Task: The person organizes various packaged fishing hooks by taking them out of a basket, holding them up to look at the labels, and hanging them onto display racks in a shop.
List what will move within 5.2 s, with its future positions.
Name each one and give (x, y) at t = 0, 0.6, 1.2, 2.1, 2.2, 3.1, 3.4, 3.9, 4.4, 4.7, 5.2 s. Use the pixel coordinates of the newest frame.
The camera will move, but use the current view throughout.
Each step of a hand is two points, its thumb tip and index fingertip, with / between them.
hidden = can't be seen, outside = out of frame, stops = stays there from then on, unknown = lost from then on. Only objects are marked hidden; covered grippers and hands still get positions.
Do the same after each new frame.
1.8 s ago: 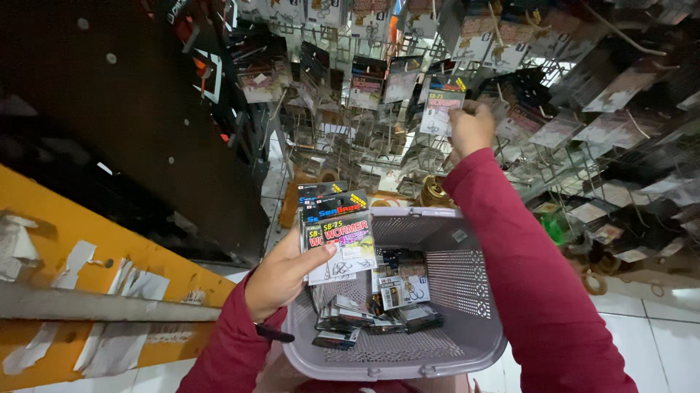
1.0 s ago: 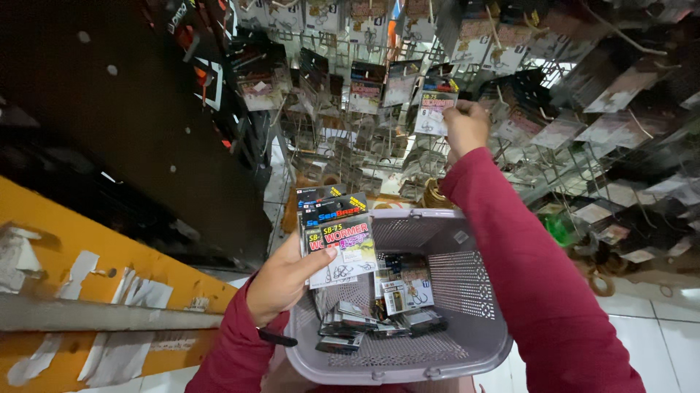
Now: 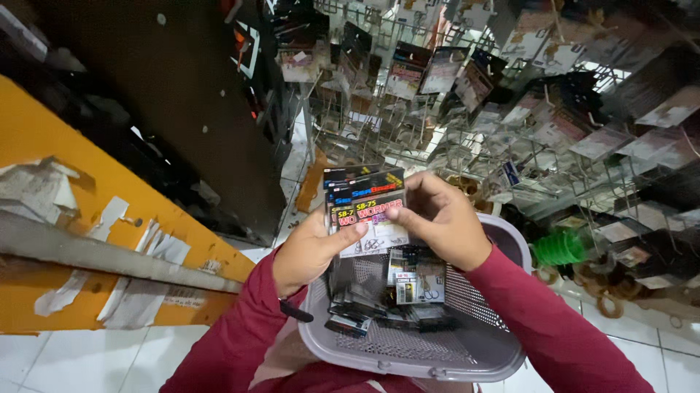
SB-75 Wormer hook packet: (381, 212) (437, 156) (486, 100) (483, 99) (481, 95) (482, 80) (482, 80) (482, 80) hidden hidden hidden
SB-75 Wormer hook packet: hidden (366, 215) (374, 210) (373, 213) (371, 212) (376, 218) (384, 218) (471, 143) (479, 104) (475, 97) (474, 77)
left hand: (369, 229)/(371, 197) (360, 222)/(369, 198) (365, 220)/(376, 199) (367, 226)/(380, 201) (362, 222)/(367, 202) (371, 219)/(374, 202) (360, 212)/(374, 213) (358, 220)/(381, 202) (358, 212)/(381, 196) (359, 210)/(380, 192) (364, 217)/(374, 199)
right hand: (389, 221)/(399, 206) (445, 156)/(453, 137) (495, 98)/(508, 81) (492, 105)/(504, 86) (491, 107)/(500, 84) (387, 233)/(407, 197) (396, 224)/(409, 197) (486, 153)/(513, 116) (490, 111)/(510, 85) (487, 108)/(502, 84) (473, 140)/(471, 127)

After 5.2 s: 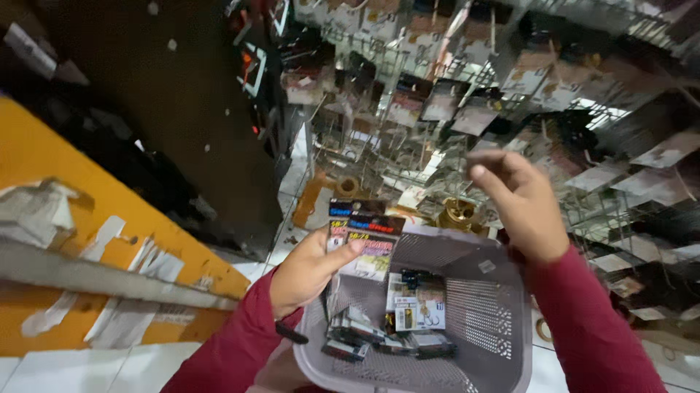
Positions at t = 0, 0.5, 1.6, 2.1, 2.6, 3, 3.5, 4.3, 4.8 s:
SB-75 Wormer hook packet: (371, 249) (374, 256) (479, 138) (478, 119) (478, 119) (478, 119) (478, 119) hidden hidden
SB-75 Wormer hook packet: (343, 231) (349, 243) (365, 240) (368, 233) (361, 229) (369, 255) (409, 265) (486, 128) (485, 109)
left hand: (363, 247)/(374, 227) (369, 253)/(377, 241) (352, 240)/(389, 235) (358, 237)/(389, 233) (349, 226)/(371, 220) (357, 252)/(378, 239) (378, 262)/(379, 243) (374, 225)/(406, 217) (371, 226)/(400, 217)
right hand: (473, 175)/(471, 161) (396, 260)/(406, 241) (497, 134)/(506, 122) (490, 142)/(497, 123) (434, 241)/(436, 218) (394, 275)/(397, 246) (417, 283)/(422, 266) (493, 148)/(508, 121) (508, 164)/(514, 144)

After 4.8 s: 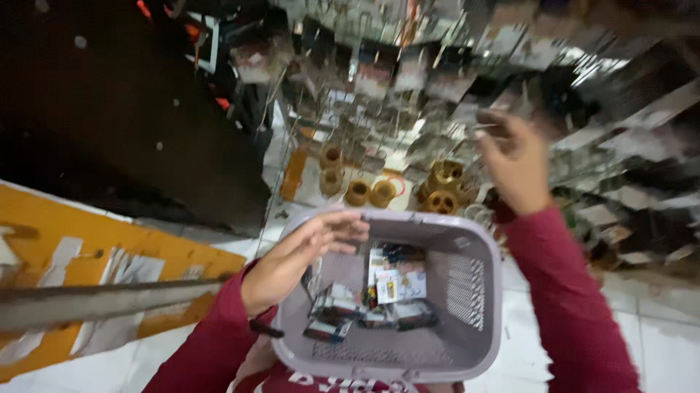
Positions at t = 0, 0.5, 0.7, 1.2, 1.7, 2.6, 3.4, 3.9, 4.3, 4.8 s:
Chinu Ring size 11 hook packet: (410, 277) hidden hidden hidden hidden (364, 301) (362, 245) (396, 227) (385, 234) (436, 213)
Chinu Ring size 1 hook packet: hidden hidden hidden hidden hidden (336, 278) (328, 238) (339, 244) (330, 244) (320, 244)
bunch of Wormer hook packets: hidden hidden hidden hidden hidden hidden (371, 217) (357, 213) (349, 213) (339, 214)
left hand: (316, 240)/(356, 218) (316, 252)/(350, 233) (307, 264)/(348, 236) (309, 265)/(353, 239) (302, 267)/(349, 240) (345, 306)/(366, 256) (346, 253)/(353, 223) (336, 251)/(348, 246) (348, 260)/(355, 253) (342, 261)/(351, 249)
right hand: (478, 141)/(484, 117) (384, 306)/(379, 290) (382, 285)/(364, 280) (388, 277)/(385, 272) (393, 278)/(393, 271) (371, 298)/(359, 277) (368, 265)/(377, 255) (406, 242)/(413, 215) (395, 247)/(409, 197) (445, 218)/(488, 173)

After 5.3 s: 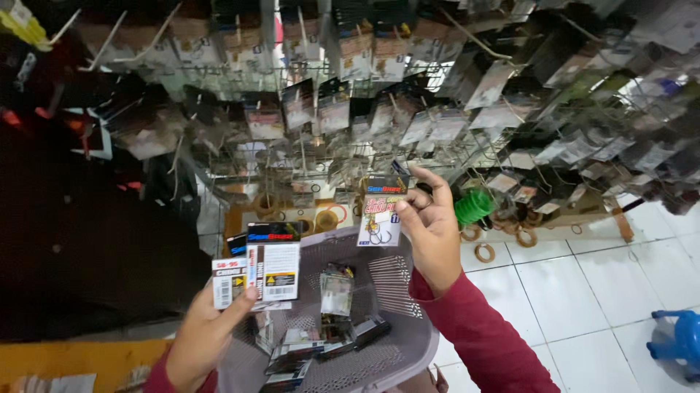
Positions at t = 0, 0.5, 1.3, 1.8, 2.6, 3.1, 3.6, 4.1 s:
Chinu Ring size 11 hook packet: (382, 211) (442, 197) (472, 177) (564, 116) (593, 65) (577, 55) hidden hidden
Chinu Ring size 2 hook packet: (273, 262) (273, 262) (267, 261) (259, 259) (260, 254) (276, 254) (285, 258) (268, 263)
Chinu Ring size 1 hook packet: (232, 283) (230, 279) (224, 278) (217, 273) (219, 269) (235, 271) (246, 271) (238, 277)
bunch of Wormer hook packets: (238, 249) (237, 246) (230, 245) (221, 240) (225, 236) (241, 238) (252, 238) (243, 243)
left hand: (254, 295)/(257, 273) (252, 294)/(255, 273) (248, 293)/(249, 279) (240, 288)/(236, 277) (242, 285)/(239, 271) (259, 285)/(260, 270) (268, 285)/(277, 264) (257, 280)/(267, 274)
right hand: (401, 207)/(415, 175) (460, 196)/(481, 174) (490, 174)/(497, 162) (580, 112)/(604, 93) (614, 52)/(629, 27) (547, 95)/(579, 65) (349, 275)/(340, 245) (273, 311)/(269, 276)

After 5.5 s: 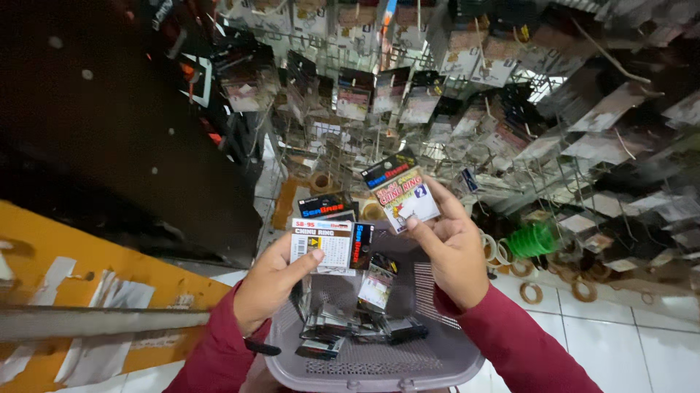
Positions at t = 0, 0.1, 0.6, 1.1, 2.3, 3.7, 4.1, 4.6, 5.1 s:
Chinu Ring size 2 hook packet: (400, 192) (400, 196) (373, 184) (251, 76) (247, 38) stops
Chinu Ring size 1 hook packet: (330, 246) (331, 247) (332, 250) (323, 258) (309, 263) (340, 255) (361, 246) (405, 206) (381, 220)
bunch of Wormer hook packets: (326, 212) (325, 212) (329, 215) (320, 223) (307, 226) (332, 220) (324, 255) (313, 251) (308, 249)
left hand: (320, 258)/(329, 240) (320, 258)/(329, 241) (321, 258)/(329, 229) (309, 264)/(319, 243) (296, 270)/(308, 246) (325, 259)/(331, 239) (328, 268)/(330, 233) (320, 257)/(346, 250) (318, 243)/(338, 232)
right hand: (409, 224)/(422, 180) (411, 223)/(419, 187) (380, 207)/(381, 197) (259, 110)/(244, 73) (263, 122)/(266, 87) (388, 249)/(345, 254) (411, 256)/(370, 241) (422, 214)/(431, 193) (404, 210)/(404, 201)

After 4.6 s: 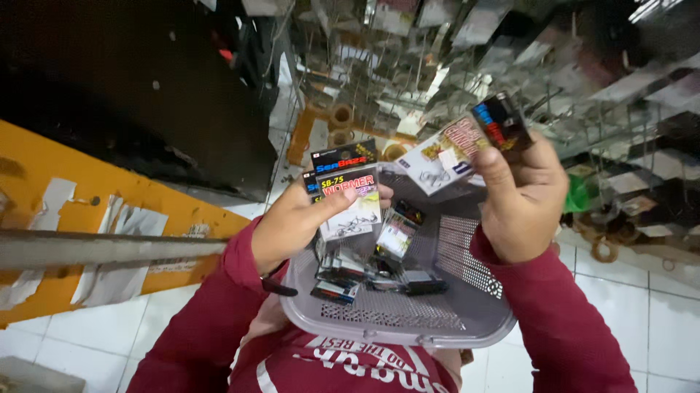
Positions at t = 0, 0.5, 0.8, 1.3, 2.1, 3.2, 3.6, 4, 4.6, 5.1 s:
Chinu Ring size 1 hook packet: (464, 144) (430, 159) (422, 168) (413, 171) (392, 181) outside outside outside outside outside
bunch of Wormer hook packets: (347, 191) (340, 187) (339, 190) (341, 197) (330, 199) (282, 197) (281, 201) (295, 201) (311, 199) (329, 194)
left hand: (355, 199)/(385, 193) (354, 182)/(378, 170) (348, 176)/(379, 168) (374, 201)/(376, 185) (356, 222)/(364, 190) (303, 211)/(307, 203) (303, 217)/(304, 212) (312, 217)/(331, 186) (320, 189)/(349, 180) (311, 163)/(364, 190)
right hand: (488, 155)/(500, 129) (463, 149)/(462, 137) (452, 159)/(452, 143) (440, 164)/(441, 144) (412, 183)/(410, 142) outside outside outside (261, 59)/(247, 7) (360, 202)/(367, 155)

